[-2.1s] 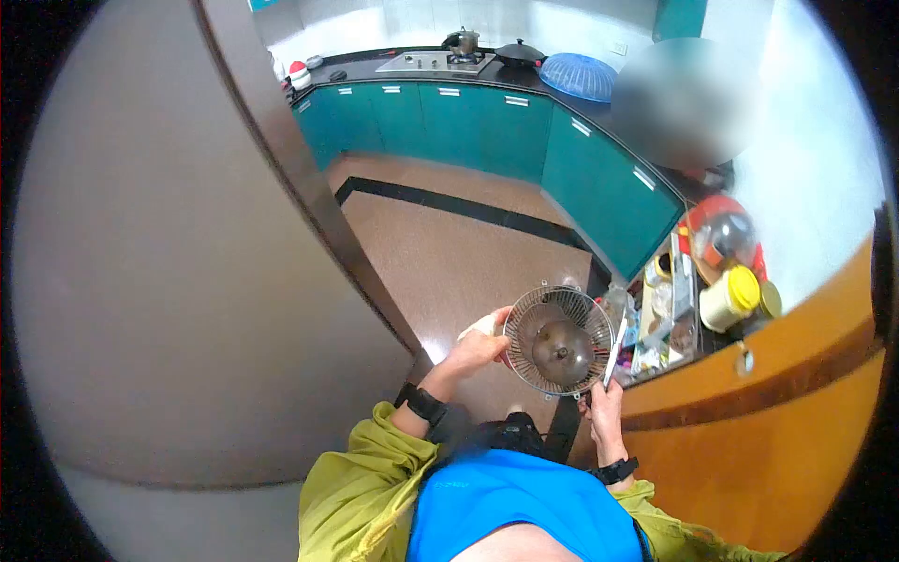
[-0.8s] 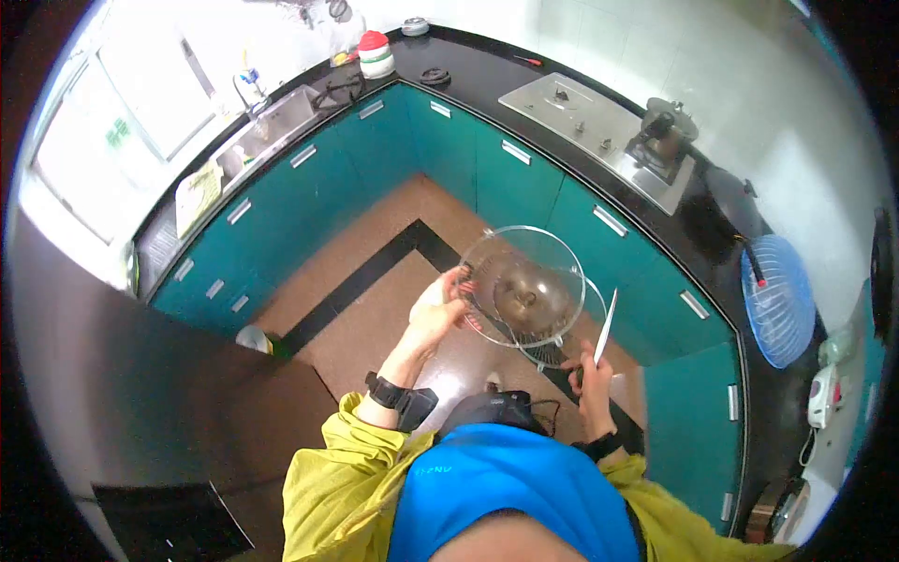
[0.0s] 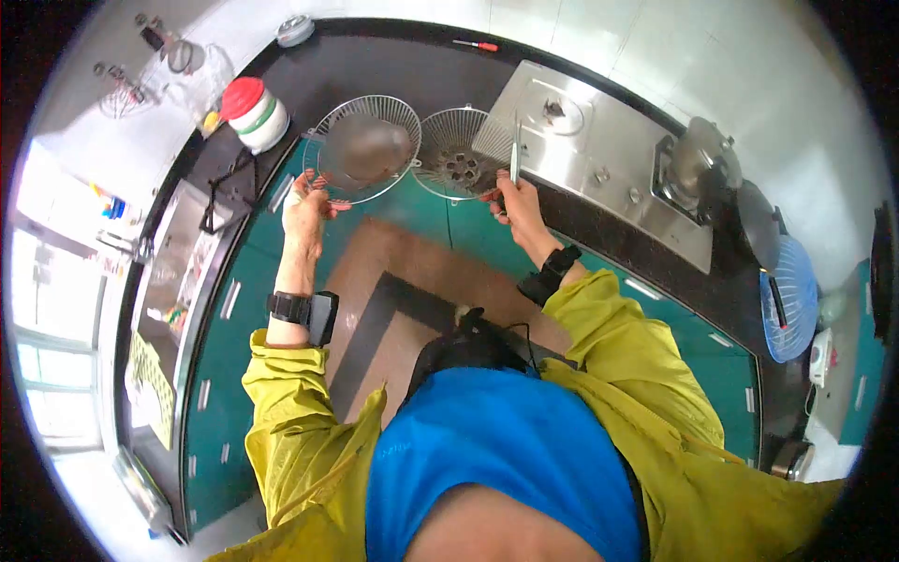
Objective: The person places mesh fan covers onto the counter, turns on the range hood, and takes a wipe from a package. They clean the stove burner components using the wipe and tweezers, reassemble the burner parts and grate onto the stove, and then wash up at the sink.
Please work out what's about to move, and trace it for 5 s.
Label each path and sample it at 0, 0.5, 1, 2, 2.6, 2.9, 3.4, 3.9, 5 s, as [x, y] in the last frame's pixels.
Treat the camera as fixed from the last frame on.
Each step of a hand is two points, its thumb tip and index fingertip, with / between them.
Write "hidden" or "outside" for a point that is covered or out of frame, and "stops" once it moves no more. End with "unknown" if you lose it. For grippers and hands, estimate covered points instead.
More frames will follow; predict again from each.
wire fan cover with solid centre disc: [362, 148] [352, 71] [365, 70] [371, 72] [359, 65] stops
wire fan cover with perforated hub: [459, 155] [437, 86] [424, 77] stops
long metal tweezers: [515, 152] [474, 75] [453, 65] [439, 73] [669, 149] [696, 435] [721, 438] [717, 415] [709, 391]
left hand: [324, 189]/[316, 167] [335, 74]/[334, 69] [339, 67]/[338, 62] [340, 64]/[342, 64] unknown
right hand: [500, 174]/[495, 179] [462, 89]/[458, 92] [438, 75]/[439, 79] [428, 72]/[423, 85] [609, 171]/[585, 168] [656, 438]/[642, 431] [687, 442]/[673, 435] [687, 421]/[673, 416] [686, 387]/[675, 384]

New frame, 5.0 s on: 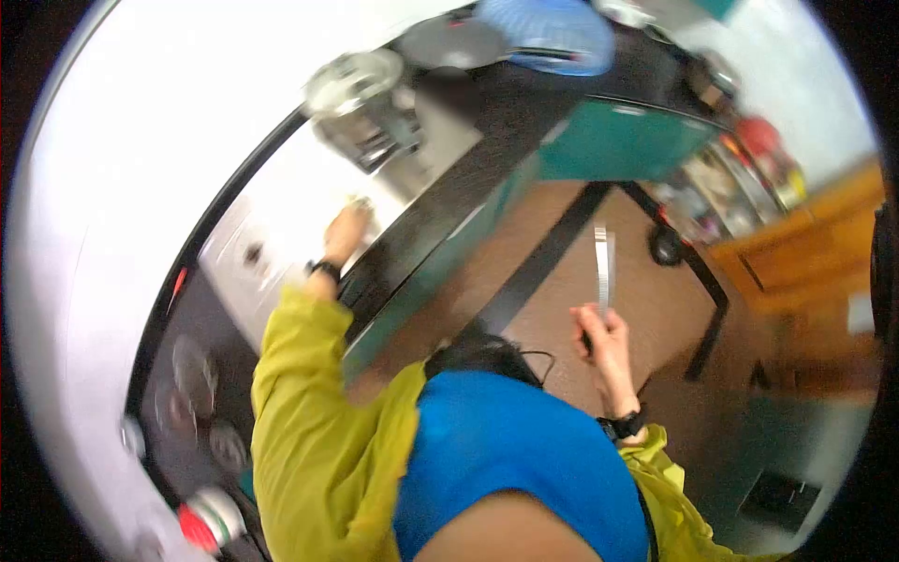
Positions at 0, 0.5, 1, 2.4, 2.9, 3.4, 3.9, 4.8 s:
long metal tweezers: [604, 271] [642, 277] [720, 267] [778, 251] [783, 234] [765, 180] [715, 218] [618, 289]
yellow wipes package: hidden hidden hidden [717, 158] [742, 177] [756, 183] [713, 254] [615, 256]
left hand: [363, 210]/[366, 201] [370, 198]/[373, 201] [451, 239]/[461, 226] [723, 166]/[723, 164] [741, 180]/[738, 176] [750, 205]/[752, 197] [717, 292]/[717, 275] [652, 295]/[643, 285]
right hand: [583, 306]/[573, 312] [626, 303]/[611, 305] [713, 279]/[700, 280] [773, 246]/[773, 248] [780, 230]/[778, 232] [763, 181]/[760, 187] [716, 232]/[718, 233] [631, 283]/[625, 282]

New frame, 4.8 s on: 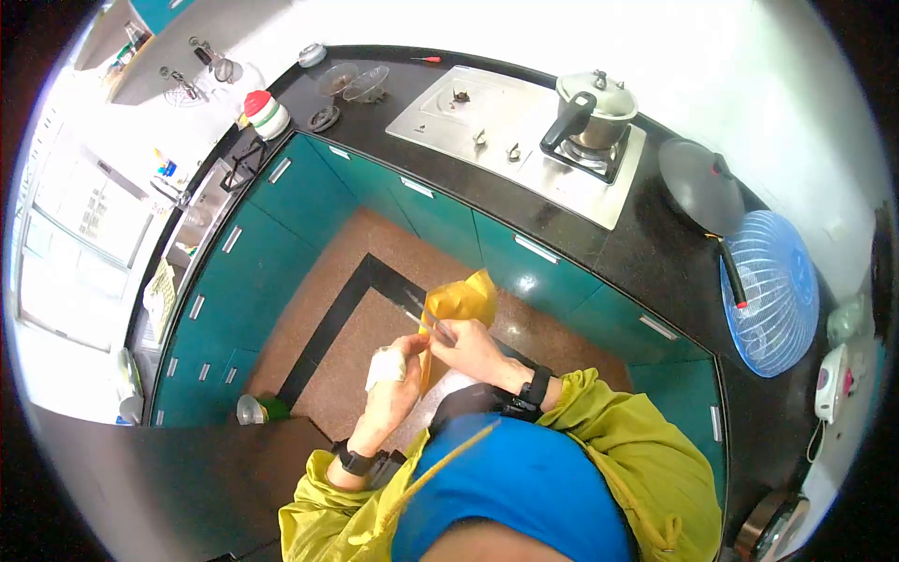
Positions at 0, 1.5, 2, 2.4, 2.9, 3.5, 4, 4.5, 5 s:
long metal tweezers: [426, 319] [300, 173] [308, 156] [305, 137] [310, 121] [341, 46] [372, 1] [373, 16] [389, 33]
yellow wipes package: [458, 309] [322, 234] [341, 229] [341, 193] [334, 178] [369, 97] [390, 34] [381, 39] [380, 35]
white wipe: hidden hidden hidden hidden [297, 161] [277, 116] [300, 113] [301, 112] [332, 100]
small black burner cap: hidden hidden hidden hidden hidden [338, 56] [372, 12] [377, 27] [383, 45]
left hand: [416, 353]/[422, 334] [332, 235]/[332, 228] [342, 209]/[344, 204] [330, 175]/[334, 174] [304, 145]/[309, 148] [282, 108]/[286, 107] [303, 107]/[306, 106] [301, 106]/[304, 106] [335, 95]/[338, 92]
right hand: [432, 334]/[439, 337] [304, 182]/[318, 186] [309, 164]/[317, 167] [312, 145]/[318, 150] [311, 140]/[319, 145] [335, 48]/[336, 55] [367, 7]/[368, 12] [366, 15]/[366, 20] [382, 33]/[382, 39]

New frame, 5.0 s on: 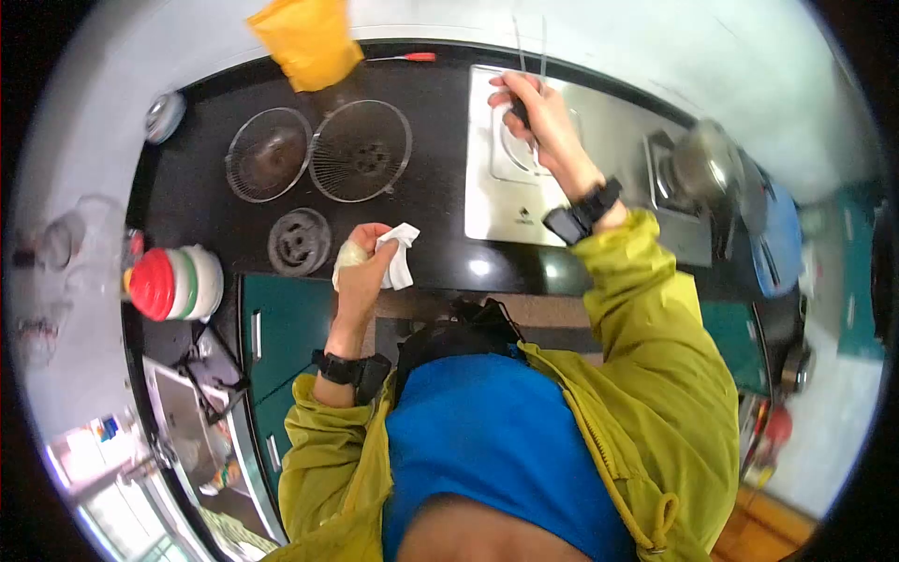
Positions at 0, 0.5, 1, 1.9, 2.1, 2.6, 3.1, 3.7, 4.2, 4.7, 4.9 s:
long metal tweezers: [532, 77] [635, 286] [664, 264] [631, 215] [622, 222] [625, 214] [620, 221] [618, 221] [619, 229] [607, 228] [608, 223]
white wipe: [398, 254] [528, 156] [553, 153] [584, 199] [593, 204] [595, 223] [596, 213] [601, 230] [598, 232] [591, 232] [590, 222]
small black burner cap: [520, 111] [621, 299] hidden hidden hidden hidden hidden hidden [615, 245] hidden hidden
left hand: [395, 239]/[392, 227] [529, 156]/[531, 150] [551, 161]/[556, 153] [579, 193]/[579, 184] [579, 200]/[575, 189] [582, 213]/[581, 198] [583, 214]/[583, 208] [599, 221]/[591, 210] [584, 222]/[590, 213] [591, 232]/[592, 215] [594, 223]/[587, 209]
right hand: [510, 75]/[494, 84] [625, 274]/[615, 277] [653, 267]/[646, 275] [616, 212]/[607, 207] [610, 216]/[603, 214] [611, 219]/[607, 215] [607, 217]/[601, 220] [603, 218]/[597, 216] [609, 219]/[597, 222] [594, 228]/[586, 221] [593, 222]/[590, 217]

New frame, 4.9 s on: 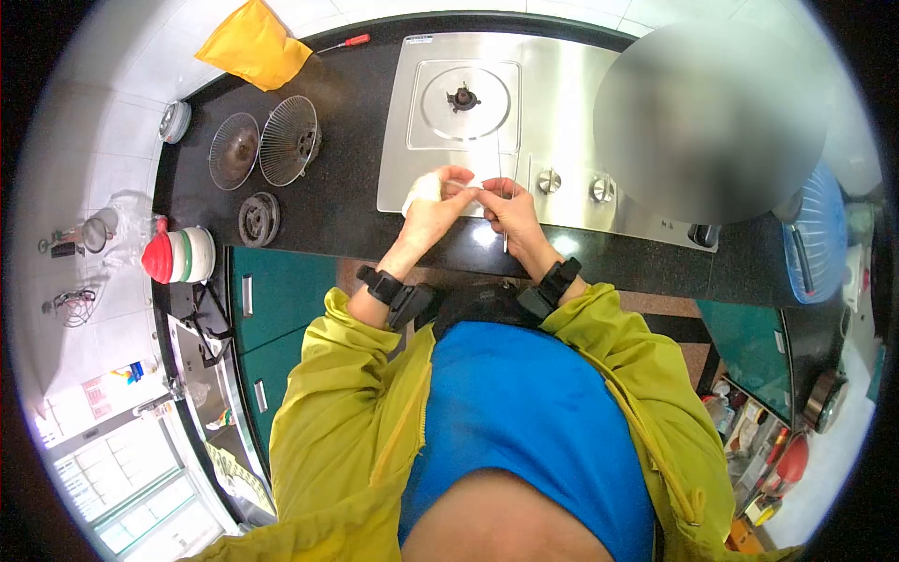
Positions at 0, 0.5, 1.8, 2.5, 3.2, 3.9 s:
long metal tweezers: [506, 190] [527, 184] [573, 208] [582, 219] [607, 227] [496, 198]
white wipe: [473, 190] [439, 103] [507, 89] [473, 107] [461, 107] [360, 169]
small black burner cap: hidden hidden [566, 233] [568, 246] [523, 226] [475, 208]
left hand: [472, 192]/[469, 175] [440, 102]/[436, 93] [519, 103]/[517, 100] [471, 117]/[481, 102] [457, 118]/[467, 105] [353, 175]/[355, 163]
right hand: [475, 190]/[482, 184] [502, 190]/[504, 183] [563, 207]/[560, 203] [565, 218]/[563, 215] [591, 226]/[588, 220] [484, 181]/[457, 175]

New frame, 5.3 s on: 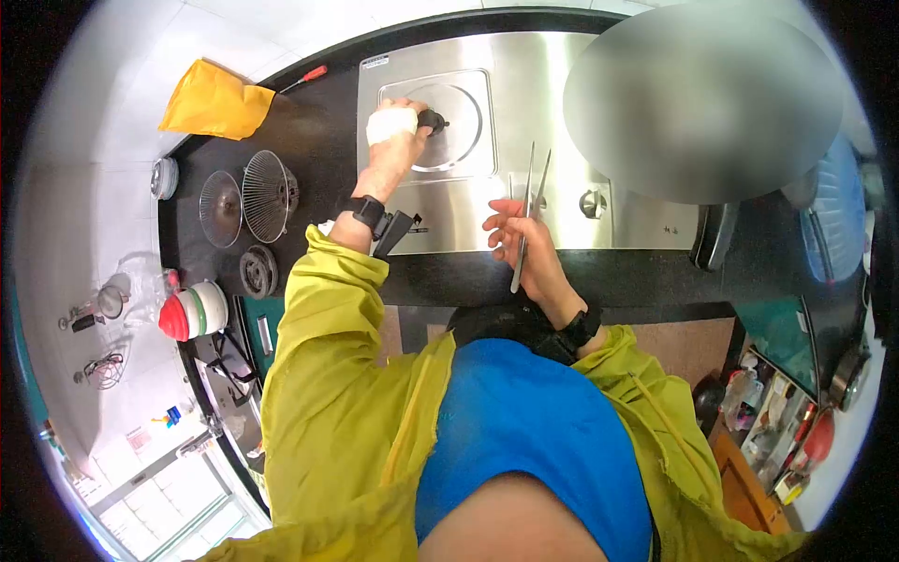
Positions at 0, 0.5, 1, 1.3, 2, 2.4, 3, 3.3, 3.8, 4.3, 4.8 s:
long metal tweezers: [530, 214] [530, 216] [535, 216] [529, 216] [481, 197] [405, 261] [378, 265] [364, 266] [346, 260] [405, 224] [427, 220]
small black burner cap: [430, 121] [434, 120] [434, 119] [434, 119] [430, 170] [379, 257] [362, 266] [351, 266] [329, 262] [382, 229] [403, 223]
dark metal burner ring: [258, 271] [258, 271] [258, 271] [258, 271] [258, 271] [258, 271] [257, 271] [217, 295] [272, 259] [345, 215] [376, 207]
left hand: [427, 126]/[426, 107] [437, 124]/[429, 107] [435, 126]/[431, 108] [439, 126]/[432, 107] [433, 180]/[425, 158] [312, 267]/[290, 247] [253, 275]/[222, 278] [183, 316]/[210, 281] [209, 283]/[260, 242] [270, 223]/[345, 200] [318, 228]/[344, 209]
right hand: [512, 215]/[492, 202] [511, 219]/[497, 205] [517, 218]/[505, 204] [510, 220]/[498, 206] [465, 202]/[458, 198] [379, 251]/[377, 252] [357, 262]/[361, 258] [345, 263]/[349, 259] [325, 260]/[323, 250] [380, 221]/[374, 219] [402, 219]/[392, 207]

